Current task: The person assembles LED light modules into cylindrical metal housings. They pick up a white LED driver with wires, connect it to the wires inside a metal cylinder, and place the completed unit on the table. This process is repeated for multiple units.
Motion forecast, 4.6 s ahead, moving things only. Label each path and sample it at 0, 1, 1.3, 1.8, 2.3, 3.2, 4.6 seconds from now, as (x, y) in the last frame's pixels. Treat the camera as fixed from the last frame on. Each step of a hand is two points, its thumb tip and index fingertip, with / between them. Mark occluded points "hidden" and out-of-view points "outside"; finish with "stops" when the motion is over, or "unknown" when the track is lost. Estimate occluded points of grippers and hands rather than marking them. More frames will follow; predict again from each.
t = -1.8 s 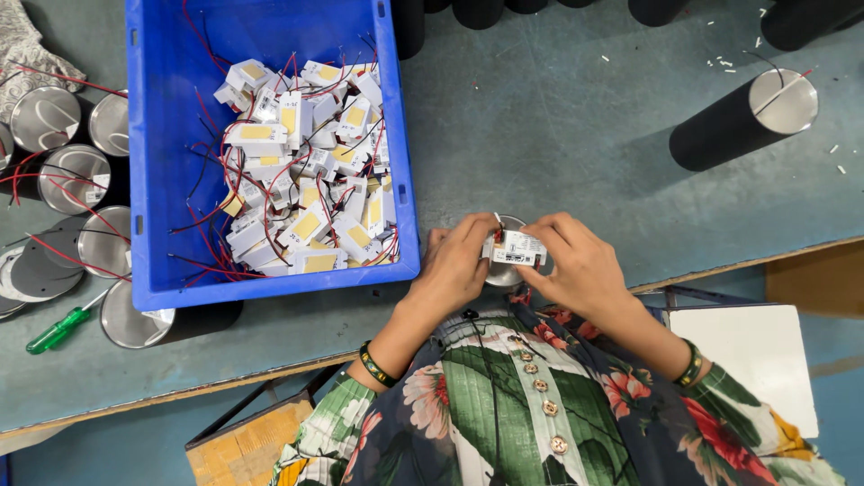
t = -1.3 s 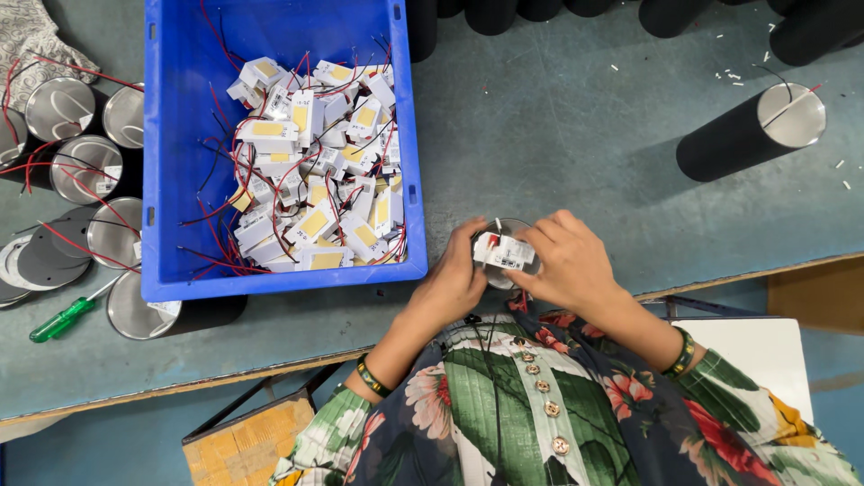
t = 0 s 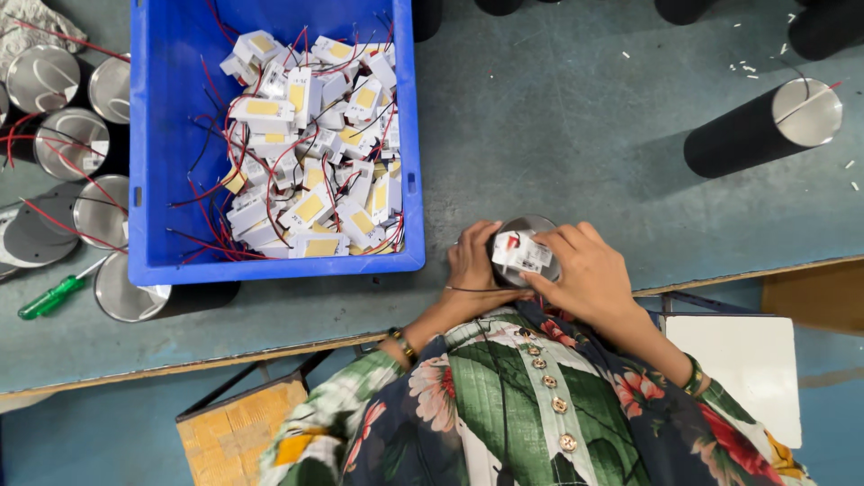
black cylindrical metal housing: (521, 252) (521, 279) (522, 272) (523, 277) (522, 269) (519, 272) (540, 263)
white LED driver with wires: (521, 252) (524, 274) (521, 272) (522, 274) (517, 269) hidden hidden
left hand: (525, 295)/(494, 224) (536, 247)/(550, 239) (521, 248)/(524, 233) (545, 246)/(544, 240) (523, 243)/(529, 226) (506, 256)/(510, 239) (539, 301)/(536, 281)
right hand: (528, 274)/(538, 241) (519, 291)/(543, 268) (519, 294)/(543, 270) (519, 296)/(543, 276) (516, 290)/(539, 272) (517, 276)/(524, 281) (584, 259)/(585, 223)

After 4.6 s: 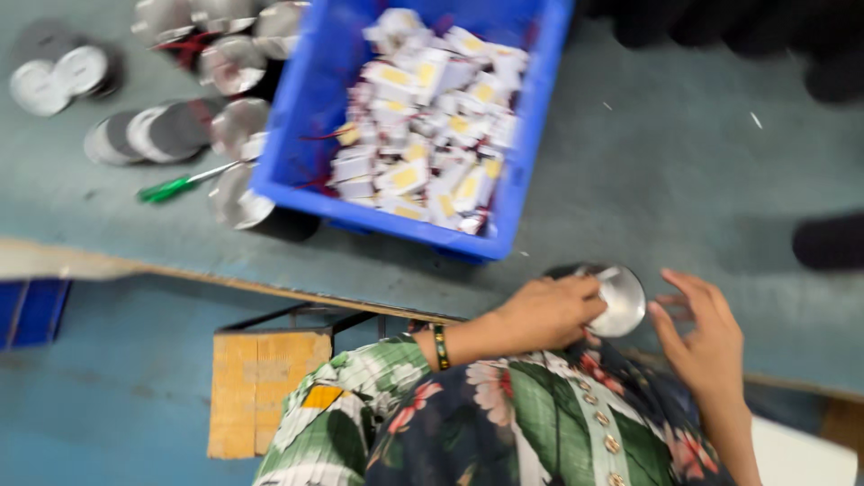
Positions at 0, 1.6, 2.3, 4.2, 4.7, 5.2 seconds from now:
black cylindrical metal housing: (603, 298) (298, 235) (234, 247) (225, 98) stops
left hand: (591, 335)/(593, 314) (280, 222)/(263, 197) (226, 246)/(223, 245) (141, 185)/(142, 189) (271, 106)/(244, 91) (423, 169)/(420, 139)
right hand: (651, 309)/(663, 273) (598, 319)/(581, 293) (554, 291)/(538, 268) (639, 374)/(636, 358) (673, 367)/(649, 316) (737, 349)/(728, 324)

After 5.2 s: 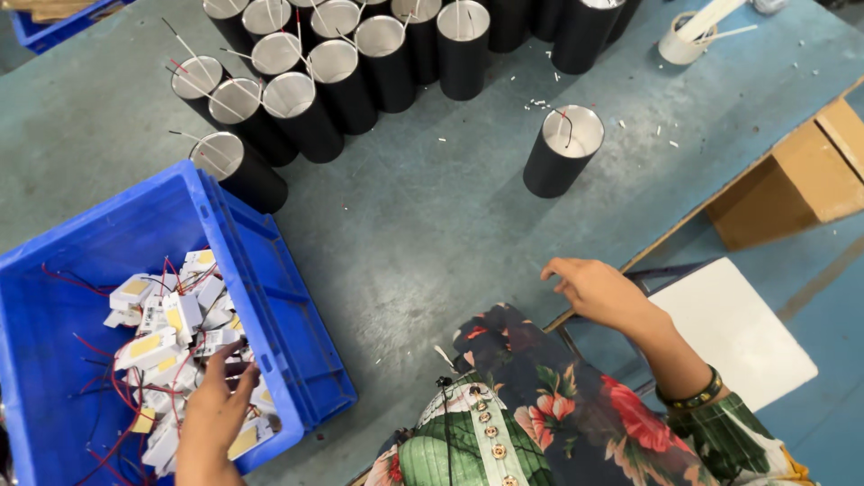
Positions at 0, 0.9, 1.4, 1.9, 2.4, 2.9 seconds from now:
black cylindrical metal housing: (563, 151) (563, 151) (422, 269) (382, 317) (393, 305) (403, 299)
left hand: (253, 369)/(235, 346) (242, 376)/(221, 367) unknown
right hand: (567, 288)/(547, 276) (566, 183)/(593, 148) (448, 301)/(448, 278) (414, 351)/(413, 325) (412, 315)/(407, 289) (402, 313)/(399, 307)

